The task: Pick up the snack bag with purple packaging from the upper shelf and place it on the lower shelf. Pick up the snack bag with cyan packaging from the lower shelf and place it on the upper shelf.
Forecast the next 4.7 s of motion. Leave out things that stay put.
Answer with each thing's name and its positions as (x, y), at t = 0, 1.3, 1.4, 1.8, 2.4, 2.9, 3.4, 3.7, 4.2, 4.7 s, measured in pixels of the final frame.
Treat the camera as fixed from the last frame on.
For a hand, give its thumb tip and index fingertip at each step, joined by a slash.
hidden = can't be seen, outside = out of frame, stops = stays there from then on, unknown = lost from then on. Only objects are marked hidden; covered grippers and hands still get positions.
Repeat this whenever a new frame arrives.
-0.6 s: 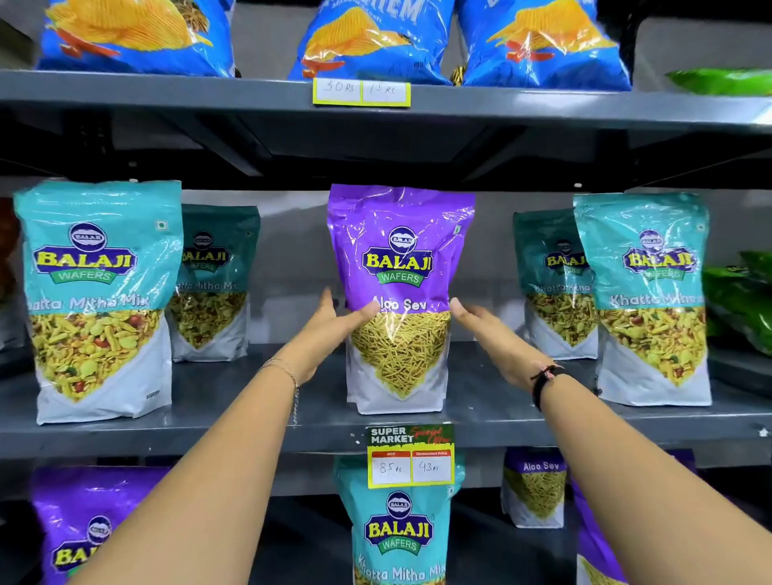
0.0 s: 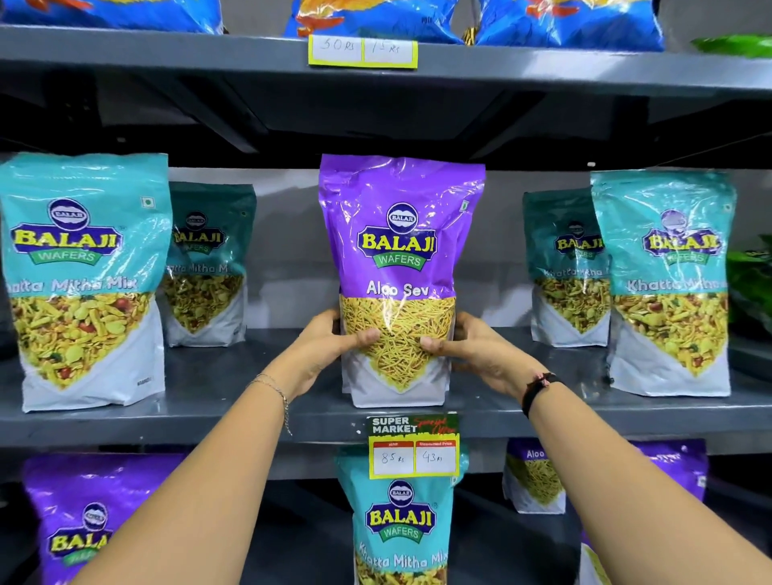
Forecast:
purple Aloo Sev snack bag: (399, 281) (251, 562) (261, 550) (273, 536) (271, 555) stops
cyan Khatta Mitha Mix snack bag: (401, 537) (401, 537) (401, 537) (401, 537) (401, 537) (409, 540) (442, 582) (463, 457) (419, 246) (408, 277)
left hand: (390, 337)/(375, 313) outside outside outside/(237, 569) outside/(347, 543) outside/(368, 564) outside outside/(391, 519) (395, 319)/(367, 294) (384, 329)/(362, 308)
right hand: (418, 344)/(421, 322) outside outside/(297, 579) outside/(312, 558) (413, 578)/(460, 533) outside/(431, 580) outside outside/(497, 536) (438, 326)/(461, 288) (423, 330)/(451, 303)

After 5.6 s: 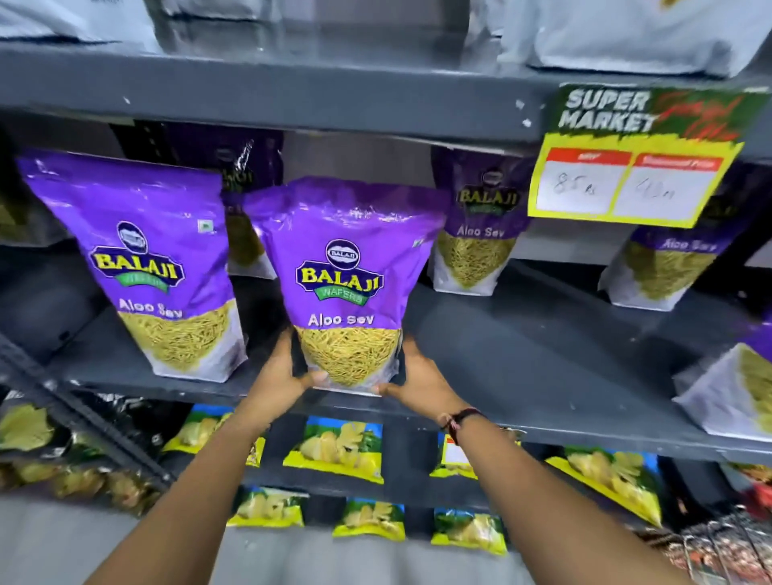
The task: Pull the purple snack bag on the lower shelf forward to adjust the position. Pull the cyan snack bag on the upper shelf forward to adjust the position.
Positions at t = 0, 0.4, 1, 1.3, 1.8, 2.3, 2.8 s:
purple Aloo Sev snack bag: (346, 287) (414, 295) (514, 312) (516, 311) (572, 327) stops
cyan Khatta Mitha Mix snack bag: (645, 24) (645, 24) (645, 24) (645, 24) (645, 24) (645, 24) outside
left hand: (337, 375)/(308, 325) (385, 384)/(366, 342) (472, 389)/(447, 346) (470, 388)/(448, 342) (429, 330)/(414, 290) outside (617, 35)/outside
right hand: (373, 384)/(391, 329) (431, 384)/(444, 342) (511, 396)/(524, 345) (509, 395)/(520, 349) (575, 347)/(619, 305) outside (698, 47)/outside

